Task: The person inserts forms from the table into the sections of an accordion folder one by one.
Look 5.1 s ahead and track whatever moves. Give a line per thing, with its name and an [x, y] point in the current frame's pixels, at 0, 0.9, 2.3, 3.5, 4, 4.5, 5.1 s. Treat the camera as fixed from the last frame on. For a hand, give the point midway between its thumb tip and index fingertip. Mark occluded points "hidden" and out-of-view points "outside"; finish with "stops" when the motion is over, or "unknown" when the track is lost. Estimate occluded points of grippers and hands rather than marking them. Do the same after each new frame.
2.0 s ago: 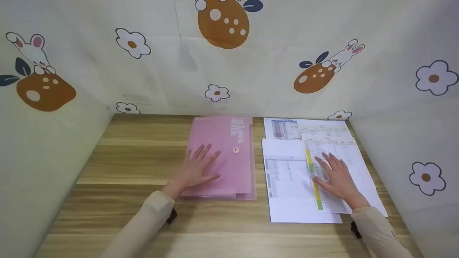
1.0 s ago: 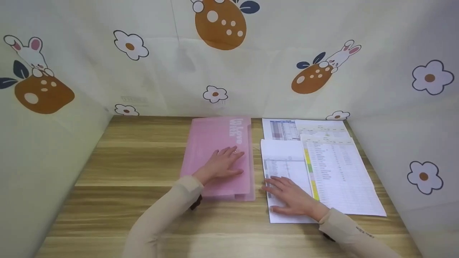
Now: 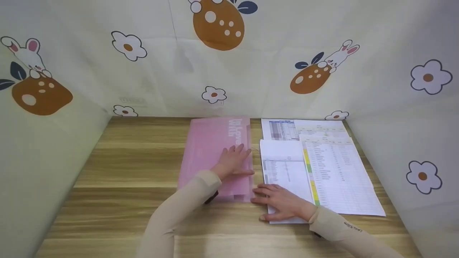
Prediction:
left hand: [249, 162] [246, 155] [237, 135] [234, 132] stops
right hand: [254, 211] [253, 211] [253, 212] [253, 212] [260, 195] [297, 161] [335, 155]

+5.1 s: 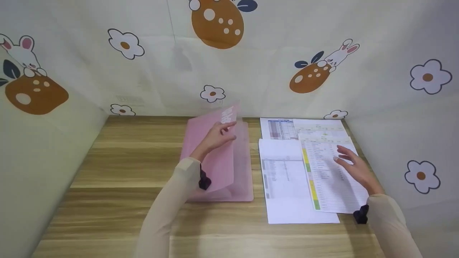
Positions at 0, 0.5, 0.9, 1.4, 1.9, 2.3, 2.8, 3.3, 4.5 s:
form with yellow and green stripe: [339, 173] [339, 173] [339, 173] [338, 173] [337, 173] [337, 173] [336, 166] [332, 154] [295, 141]
right hand: [334, 154] [352, 160] [356, 171] [358, 175] [359, 175] [363, 172] [363, 168] [361, 156] [322, 147]

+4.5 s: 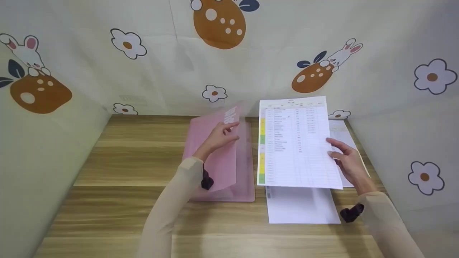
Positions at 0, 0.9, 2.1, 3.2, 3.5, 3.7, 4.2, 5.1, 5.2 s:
form with yellow and green stripe: [296, 141] [274, 142] [246, 146] [246, 148] [245, 149] stops
right hand: [324, 147] [301, 149] [271, 151] [251, 150] [247, 150] [246, 151] [245, 160] [239, 164] [239, 164]

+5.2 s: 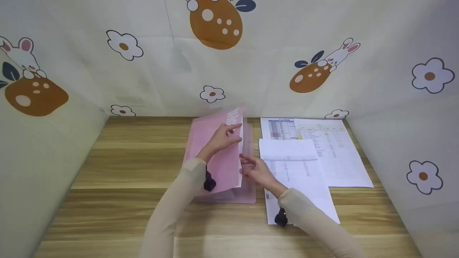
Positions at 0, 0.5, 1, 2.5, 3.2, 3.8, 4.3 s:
right hand: [237, 165] [240, 165] [263, 151] [315, 162] [318, 174] [320, 172] [318, 170]

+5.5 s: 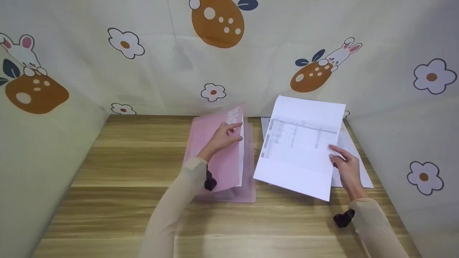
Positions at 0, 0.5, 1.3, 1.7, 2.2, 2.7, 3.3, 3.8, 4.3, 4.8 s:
white form with gray table: [300, 145] [298, 141] [286, 150] [286, 152] [279, 153] [267, 154] [258, 152] [254, 152] stops
right hand: [328, 153] [324, 152] [311, 158] [312, 159] [302, 158] [292, 158] [281, 153] [269, 153] [262, 154] [260, 158]

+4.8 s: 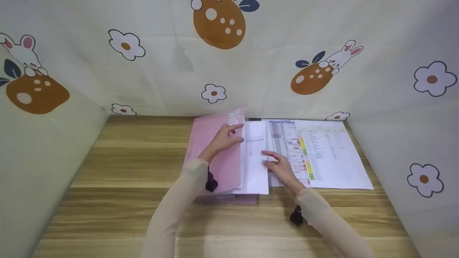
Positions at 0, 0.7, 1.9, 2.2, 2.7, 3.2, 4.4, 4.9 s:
right hand: [260, 159] [254, 167] [242, 166] [241, 165] [244, 163] [245, 159] [296, 149] [328, 148]

